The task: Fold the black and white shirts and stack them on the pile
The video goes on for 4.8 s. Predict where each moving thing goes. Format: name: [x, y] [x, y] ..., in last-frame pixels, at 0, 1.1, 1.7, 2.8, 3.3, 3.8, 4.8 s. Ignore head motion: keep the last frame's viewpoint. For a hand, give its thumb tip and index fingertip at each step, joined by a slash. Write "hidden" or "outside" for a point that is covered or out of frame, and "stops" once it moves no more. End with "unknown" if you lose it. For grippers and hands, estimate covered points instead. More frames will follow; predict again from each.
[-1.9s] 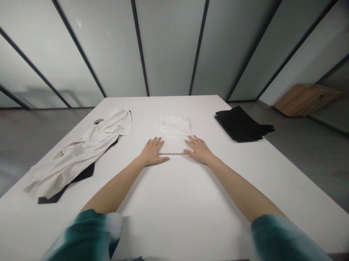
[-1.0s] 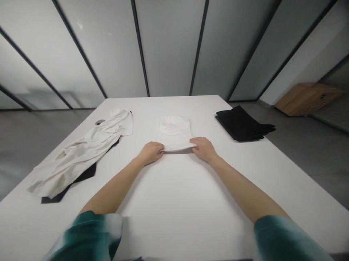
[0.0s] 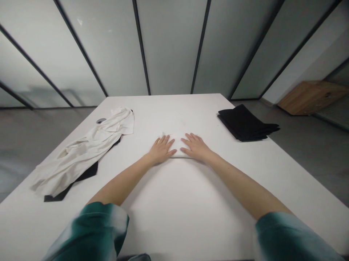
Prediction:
folded white shirt: [178, 146] [178, 146] [177, 146] [262, 107] [253, 112] [246, 117] [247, 117]
left hand: [175, 150]/[173, 139] [156, 136]/[154, 132] [154, 135]/[156, 135] [157, 136]/[156, 134] [157, 137]/[156, 135] [157, 137]/[156, 135] [157, 143]/[158, 139]
right hand: [182, 147]/[181, 138] [194, 140]/[198, 141] [191, 144]/[192, 139] [275, 94]/[293, 82] unknown

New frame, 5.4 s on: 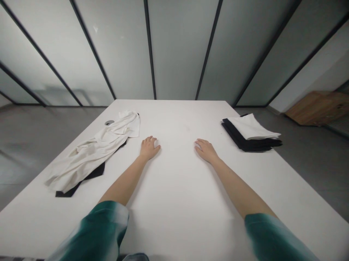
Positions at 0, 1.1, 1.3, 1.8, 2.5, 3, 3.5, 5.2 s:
loose white T-shirt: [95, 152] [117, 132] [134, 119] [167, 143] [170, 152] [174, 150] [175, 149] [178, 143]
left hand: [158, 146]/[156, 140] [116, 93]/[120, 95] [142, 79]/[147, 82] [145, 97]/[154, 101] [156, 136]/[156, 132] [156, 146]/[157, 141] [114, 118]/[110, 114] [163, 142]/[163, 144]
right hand: [196, 147]/[194, 143] [196, 147]/[194, 144] [195, 146]/[196, 138] [205, 134]/[202, 132] [195, 136]/[197, 129] [201, 141]/[201, 136] [211, 138]/[211, 133] [197, 140]/[196, 136]

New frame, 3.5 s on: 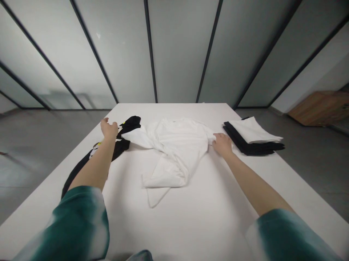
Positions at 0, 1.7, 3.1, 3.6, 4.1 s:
loose white T-shirt: [177, 153] [179, 147] [176, 154] [176, 160] [179, 160]
left hand: [117, 123]/[113, 119] [165, 145]/[165, 148] [157, 146]/[156, 139] [159, 148]/[156, 145] [161, 148]/[158, 143]
right hand: [213, 141]/[212, 136] [198, 143]/[198, 139] [198, 149]/[197, 143] [209, 150]/[207, 146] [217, 136]/[218, 135]

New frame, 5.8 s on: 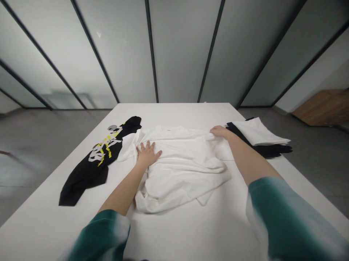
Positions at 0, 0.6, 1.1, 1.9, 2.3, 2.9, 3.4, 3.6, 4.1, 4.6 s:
left hand: [161, 152]/[153, 143] [160, 152]/[153, 143] [160, 151]/[153, 143] [160, 152]/[153, 143] [161, 152]/[154, 143] [166, 147]/[159, 139] [169, 140]/[161, 132] [166, 138]/[161, 131] [161, 145]/[157, 138] [171, 158]/[165, 144]

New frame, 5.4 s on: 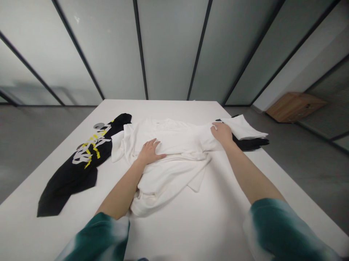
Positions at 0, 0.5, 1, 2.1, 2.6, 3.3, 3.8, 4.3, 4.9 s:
left hand: [166, 155]/[160, 142] [166, 155]/[160, 143] [167, 161]/[163, 146] [174, 152]/[170, 146] [172, 147]/[164, 137] [157, 142]/[156, 138] [118, 140]/[114, 138] [108, 136]/[104, 133] [104, 126]/[101, 113]
right hand: [213, 128]/[211, 125] [186, 126]/[183, 125] [182, 144]/[183, 137] [183, 148]/[185, 139] [183, 148]/[184, 137] [186, 147]/[187, 139] [189, 148]/[190, 140] stops

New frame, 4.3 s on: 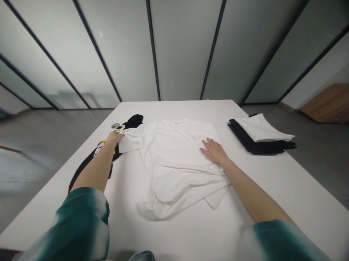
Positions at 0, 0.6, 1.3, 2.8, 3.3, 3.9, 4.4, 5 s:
left hand: [123, 134]/[119, 132] [119, 125]/[117, 115] unknown
right hand: [200, 149]/[202, 142] [201, 149]/[202, 142] [201, 149]/[202, 142] [204, 146]/[204, 141] [204, 147]/[203, 143] [203, 147]/[203, 142] [208, 131]/[203, 129] [208, 128]/[208, 124]

